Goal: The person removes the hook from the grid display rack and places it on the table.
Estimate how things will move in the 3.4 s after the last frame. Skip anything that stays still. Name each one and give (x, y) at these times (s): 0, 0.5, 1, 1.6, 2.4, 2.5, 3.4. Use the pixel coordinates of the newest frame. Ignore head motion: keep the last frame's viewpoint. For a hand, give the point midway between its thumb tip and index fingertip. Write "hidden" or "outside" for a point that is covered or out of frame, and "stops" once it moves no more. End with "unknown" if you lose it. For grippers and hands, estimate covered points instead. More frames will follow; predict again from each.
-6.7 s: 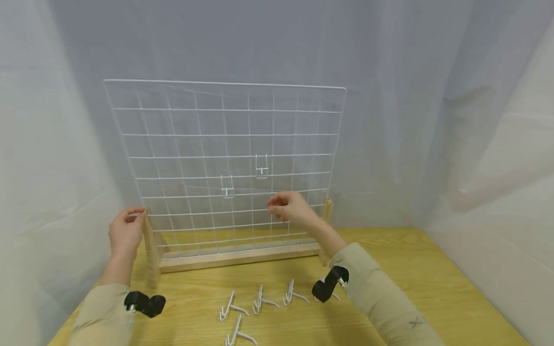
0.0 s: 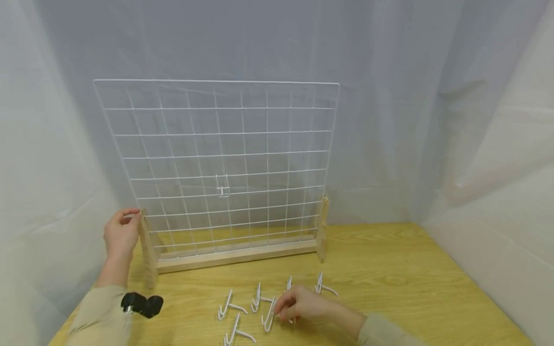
right hand: (271, 312) (270, 318) (270, 318) (271, 319) (275, 289) (276, 284) (267, 252)

